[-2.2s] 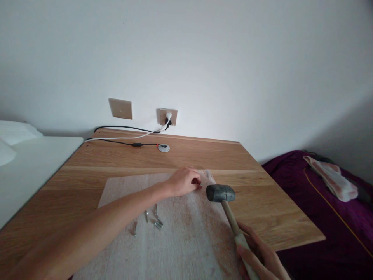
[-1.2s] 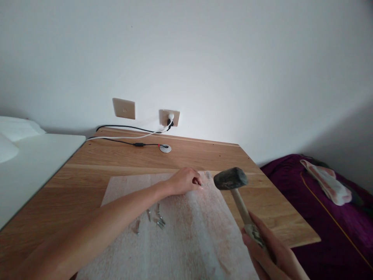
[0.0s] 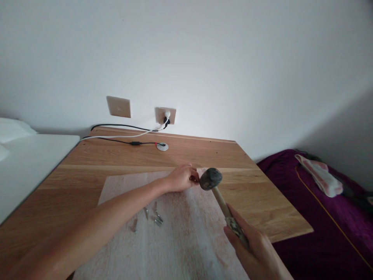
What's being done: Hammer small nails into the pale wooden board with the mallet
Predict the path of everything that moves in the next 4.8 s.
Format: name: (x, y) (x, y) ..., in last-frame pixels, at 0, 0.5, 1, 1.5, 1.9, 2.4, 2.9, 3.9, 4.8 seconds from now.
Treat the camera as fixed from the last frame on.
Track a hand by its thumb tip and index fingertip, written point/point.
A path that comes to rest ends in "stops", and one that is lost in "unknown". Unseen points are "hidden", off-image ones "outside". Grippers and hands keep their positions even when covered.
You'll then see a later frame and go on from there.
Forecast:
rubber mallet with wooden handle: (219, 197) (231, 202) (220, 198) (223, 200) (223, 199) (224, 199) (224, 199) (233, 200) (232, 200)
small metal nail: (197, 181) (198, 183) (197, 183) (198, 183) hidden hidden hidden (203, 169) (204, 169)
left hand: (197, 184)/(198, 185) (198, 185)/(198, 185) (196, 183)/(197, 185) (195, 184)/(197, 184) (193, 179)/(192, 182) (179, 185)/(179, 189) (175, 179)/(177, 175) (199, 171)/(202, 172) (200, 170)/(204, 171)
right hand: (227, 224)/(224, 207) (237, 233)/(234, 212) (226, 227)/(224, 209) (227, 226)/(227, 213) (226, 224)/(226, 213) (225, 223)/(225, 212) (226, 224)/(225, 213) (230, 225)/(229, 215) (228, 226)/(228, 215)

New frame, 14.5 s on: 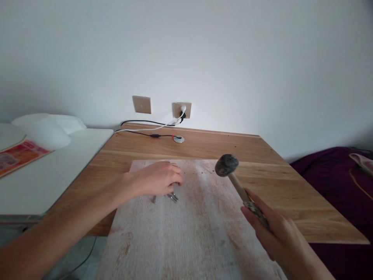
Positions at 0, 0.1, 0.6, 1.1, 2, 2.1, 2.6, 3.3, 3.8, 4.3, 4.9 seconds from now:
rubber mallet with wooden handle: (236, 183) (239, 187) (239, 193) (242, 192) (241, 193) (241, 193) (242, 193) (242, 193) (237, 185) (220, 183) (220, 182)
small metal nail: hidden hidden (182, 175) (203, 169) stops
left hand: (171, 183)/(174, 190) (170, 186)/(171, 192) (182, 179)/(186, 178) (205, 171)/(206, 171) (202, 172)/(204, 172) (202, 173)/(204, 172) (203, 172)/(204, 173) (203, 173)/(205, 173) (201, 174)/(207, 165) (200, 173)/(209, 157) (201, 172)/(209, 156)
right hand: (243, 207)/(239, 192) (246, 212)/(243, 196) (245, 218)/(243, 201) (246, 220)/(247, 204) (246, 219)/(246, 204) (246, 219)/(246, 204) (247, 219)/(247, 204) (247, 219)/(248, 204) (240, 207)/(241, 194) (225, 205)/(225, 191) (228, 205)/(228, 191)

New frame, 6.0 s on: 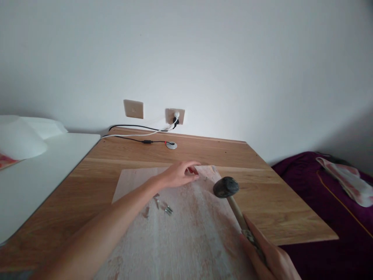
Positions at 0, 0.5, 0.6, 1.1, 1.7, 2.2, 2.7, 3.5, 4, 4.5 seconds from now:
small metal nail: hidden hidden hidden hidden (189, 170) (186, 176) (186, 176) (187, 178) stops
left hand: (198, 177)/(202, 166) (190, 175)/(193, 175) (181, 189)/(187, 190) (169, 209)/(168, 217) (190, 173)/(189, 173) (188, 179)/(188, 179) (188, 180)/(189, 180) (187, 179)/(188, 180) (189, 182)/(187, 182) (188, 182)/(189, 182)

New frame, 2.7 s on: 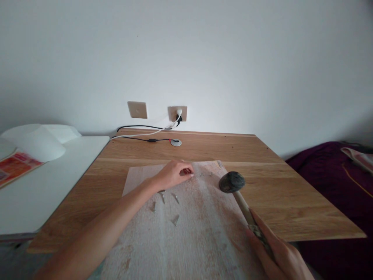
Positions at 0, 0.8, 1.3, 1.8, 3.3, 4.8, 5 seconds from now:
rubber mallet with wooden handle: (240, 200) (240, 199) (239, 199) (240, 199) (210, 184) (226, 202) (226, 202)
left hand: (192, 176)/(193, 176) (191, 175)/(192, 176) (193, 178)/(192, 178) (193, 178)/(194, 178) (192, 177)/(196, 168) (189, 176)/(197, 168) (187, 177)/(194, 172)
right hand: (252, 230)/(248, 210) (250, 231)/(247, 212) (251, 232)/(245, 210) (251, 232)/(247, 211) (219, 212)/(214, 187) (236, 237)/(232, 212) (236, 237)/(232, 211)

